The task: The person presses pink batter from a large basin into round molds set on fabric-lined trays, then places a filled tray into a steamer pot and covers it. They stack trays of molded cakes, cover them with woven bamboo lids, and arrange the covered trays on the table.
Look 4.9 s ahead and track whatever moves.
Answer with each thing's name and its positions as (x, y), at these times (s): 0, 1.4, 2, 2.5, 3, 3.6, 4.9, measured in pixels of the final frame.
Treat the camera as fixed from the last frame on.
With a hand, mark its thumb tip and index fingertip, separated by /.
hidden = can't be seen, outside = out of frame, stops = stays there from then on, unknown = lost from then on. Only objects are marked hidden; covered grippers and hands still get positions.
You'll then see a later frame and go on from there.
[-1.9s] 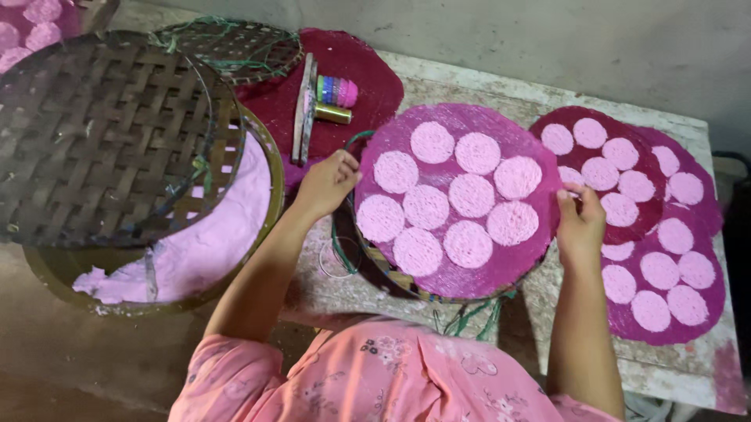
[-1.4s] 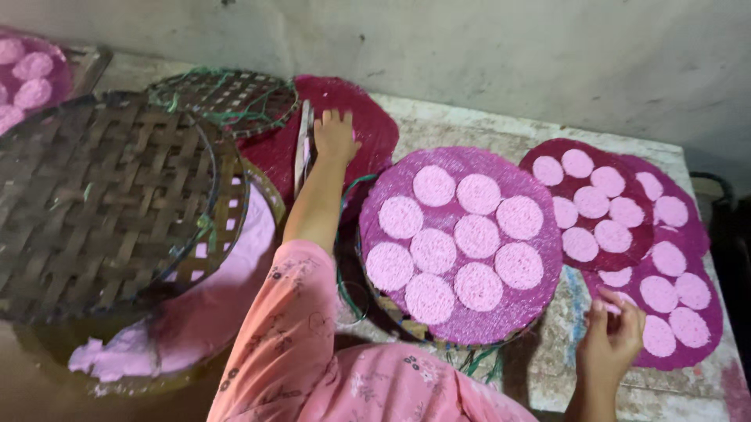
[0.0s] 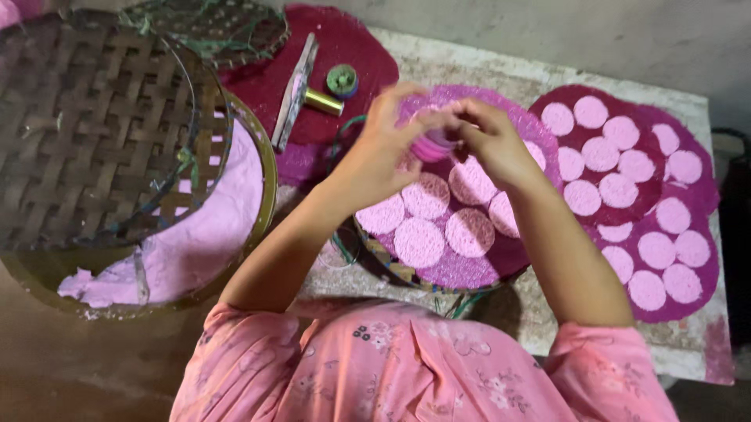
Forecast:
dark woven bamboo tray: (80, 129) (80, 129) (80, 129) (77, 121) (120, 64) (455, 189) (448, 196)
small coral pink cup: (432, 137) (396, 112) (396, 112) (396, 112) (396, 112) hidden hidden
small bright pink cup: (429, 150) (443, 279) (447, 267) (447, 267) (447, 267) hidden hidden
small dark purple cup: (438, 125) (566, 150) (551, 184) (551, 184) (548, 194) hidden hidden
left hand: (416, 164)/(435, 120) (438, 314)/(464, 246) (90, 229)/(31, 227) (13, 201)/(2, 205) (47, 195)/outside (342, 205)/(343, 180) (373, 215)/(363, 182)
right hand: (452, 124)/(443, 119) (586, 142)/(587, 141) (588, 186)/(597, 175) (562, 174)/(567, 165) (560, 183)/(557, 159) (552, 246)/(567, 230) (605, 262)/(613, 248)

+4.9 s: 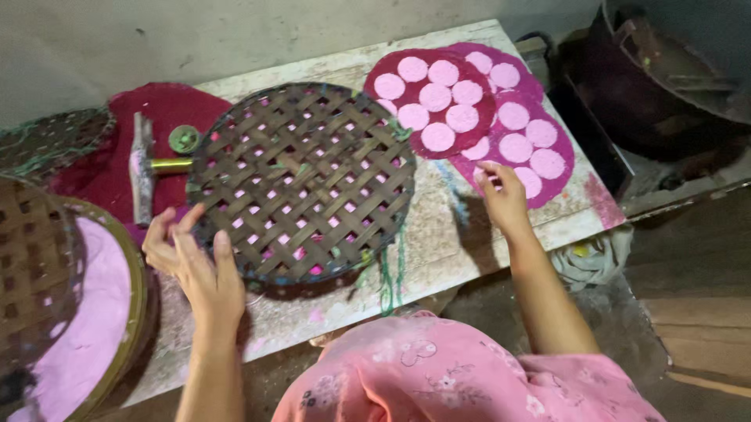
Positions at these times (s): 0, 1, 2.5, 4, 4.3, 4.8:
dark red mesh cloth with pink cakes: (431, 101) (420, 112) (324, 156) (329, 174) stops
small green cup: (184, 138) (184, 138) (184, 138) (230, 131) (234, 130) (403, 101)
small blue cup: hidden hidden hidden (181, 145) (205, 145) (208, 142)
small dark indigo cup: hidden hidden hidden (163, 181) (281, 249) (280, 251)
left hand: (229, 233)/(204, 209) (374, 85)/(354, 80) (199, 168)/(209, 155) (210, 201)/(117, 134) (299, 275)/(268, 210) (220, 211)/(203, 207)
right hand: (478, 178)/(479, 164) (472, 105)/(481, 109) (389, 82)/(395, 83) (208, 160)/(186, 122) (224, 154)/(208, 111) (392, 122)/(389, 69)

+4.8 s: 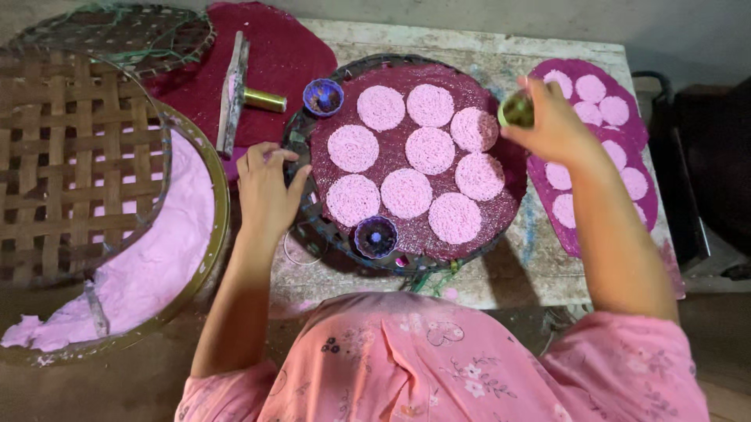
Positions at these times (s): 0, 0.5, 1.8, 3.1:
light brown woven bamboo tray: (53, 166) (53, 166) (494, 116) (406, 160)
small green cup: (518, 111) (511, 133) (532, 143) hidden
left hand: (310, 169)/(294, 159) (321, 156)/(309, 160) (349, 173)/(338, 129) (403, 139)/(402, 98)
right hand: (503, 132)/(523, 76) (521, 139)/(550, 93) (667, 185)/(666, 130) (609, 203)/(619, 193)

